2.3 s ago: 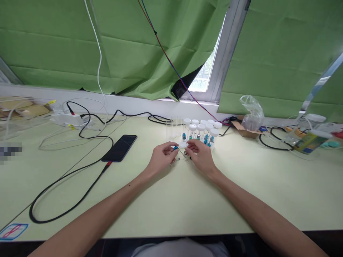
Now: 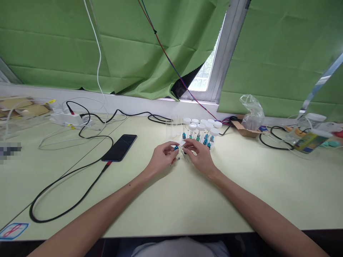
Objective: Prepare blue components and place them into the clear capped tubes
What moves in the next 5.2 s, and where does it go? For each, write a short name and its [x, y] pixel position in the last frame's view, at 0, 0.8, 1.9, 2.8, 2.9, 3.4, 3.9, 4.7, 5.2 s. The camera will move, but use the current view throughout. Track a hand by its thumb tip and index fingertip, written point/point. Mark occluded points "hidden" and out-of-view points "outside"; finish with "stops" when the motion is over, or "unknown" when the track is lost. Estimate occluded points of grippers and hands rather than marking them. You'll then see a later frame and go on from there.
blue component with thin metal needle: [176, 148] [177, 147] [178, 149] [179, 151] [179, 151] [178, 150] [182, 155] stops
left hand: [181, 149]/[181, 147] [182, 150]/[182, 146] [183, 151]/[181, 148] [184, 154]/[183, 151] [184, 153]/[182, 151] [185, 151]/[183, 149] [189, 158]/[185, 154] stops
right hand: [185, 148]/[183, 141] [186, 147]/[184, 143] [188, 147]/[185, 143] [190, 145]/[188, 142] [189, 145]/[188, 142] [188, 145]/[188, 143] [190, 143]/[191, 142] stops

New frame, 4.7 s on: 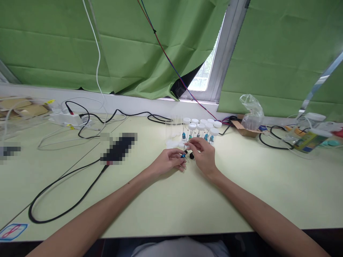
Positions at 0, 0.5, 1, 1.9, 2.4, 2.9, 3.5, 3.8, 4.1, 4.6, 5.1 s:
blue component with thin metal needle: [183, 156] [183, 156] [183, 155] [181, 153] [180, 152] [178, 150] [178, 150] [178, 150] [178, 149] [178, 150] [176, 147]
left hand: [188, 159]/[187, 156] [188, 159]/[186, 156] [188, 159]/[186, 156] [186, 156]/[185, 152] [185, 156]/[184, 151] [184, 152]/[183, 149] [184, 153]/[183, 149] [184, 153]/[183, 149] [183, 151]/[182, 148] [183, 152]/[182, 149] [180, 150]/[179, 146]
right hand: [190, 143]/[190, 143] [191, 142]/[190, 143] [190, 143]/[190, 143] [189, 145]/[188, 144] [188, 146]/[187, 144] [189, 144]/[186, 143] [187, 146]/[185, 143] [189, 144]/[187, 142] [191, 143]/[189, 142] [188, 147]/[187, 145] [184, 155]/[182, 148]

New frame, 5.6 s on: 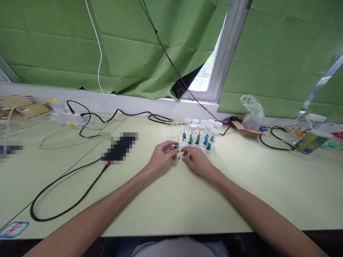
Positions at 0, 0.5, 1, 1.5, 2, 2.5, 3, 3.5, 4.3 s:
right hand: [185, 158]/[180, 153] [185, 157]/[181, 153] [185, 158]/[179, 154] [188, 151]/[185, 147] [189, 153]/[185, 149] [181, 158]/[178, 155] [181, 161]/[178, 162] [180, 161]/[179, 162] [181, 159]/[181, 161]

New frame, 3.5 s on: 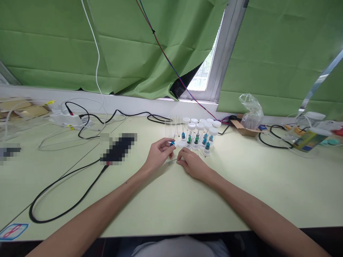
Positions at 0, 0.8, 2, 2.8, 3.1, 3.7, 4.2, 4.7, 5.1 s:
right hand: [179, 161]/[178, 162] [180, 159]/[180, 161] [180, 156]/[178, 159] [183, 149]/[180, 146] [191, 141]/[189, 142] [190, 141]/[189, 145] [189, 142]/[192, 147] [190, 142]/[196, 150] [190, 143]/[197, 151]

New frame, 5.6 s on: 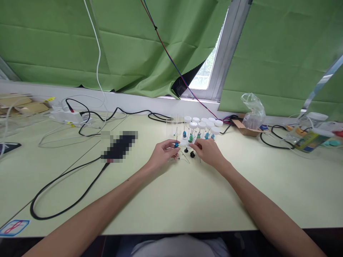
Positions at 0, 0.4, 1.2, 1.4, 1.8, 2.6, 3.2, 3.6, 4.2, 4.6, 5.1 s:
blue component with thin metal needle: [176, 145] [176, 146] [176, 145] [176, 145] [176, 145] [178, 148] [179, 150] stops
left hand: [182, 148]/[181, 144] [183, 148]/[181, 144] [183, 149]/[182, 145] [183, 149]/[182, 145] [183, 149]/[182, 145] [183, 151]/[182, 147] [185, 153]/[183, 150] stops
right hand: [191, 144]/[198, 152] [192, 147]/[199, 154] [191, 148]/[199, 155] [191, 148]/[198, 155] [191, 148]/[198, 155] [190, 147]/[195, 154] [185, 149]/[193, 155] [184, 149]/[191, 156] stops

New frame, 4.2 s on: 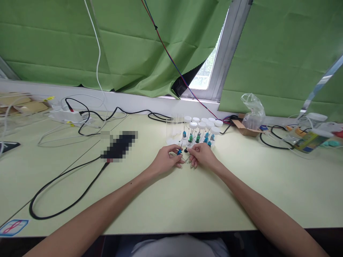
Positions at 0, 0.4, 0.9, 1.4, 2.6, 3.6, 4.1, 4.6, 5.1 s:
blue component with thin metal needle: [180, 151] [179, 152] [179, 152] [179, 152] [179, 152] [179, 149] [178, 146] [177, 144] [176, 143]
left hand: [186, 154]/[183, 152] [186, 155]/[183, 152] [185, 154]/[183, 152] [185, 155]/[183, 152] [185, 155]/[183, 153] [184, 152]/[182, 148] [184, 150]/[183, 146] [184, 148]/[182, 144] [181, 146]/[181, 142]

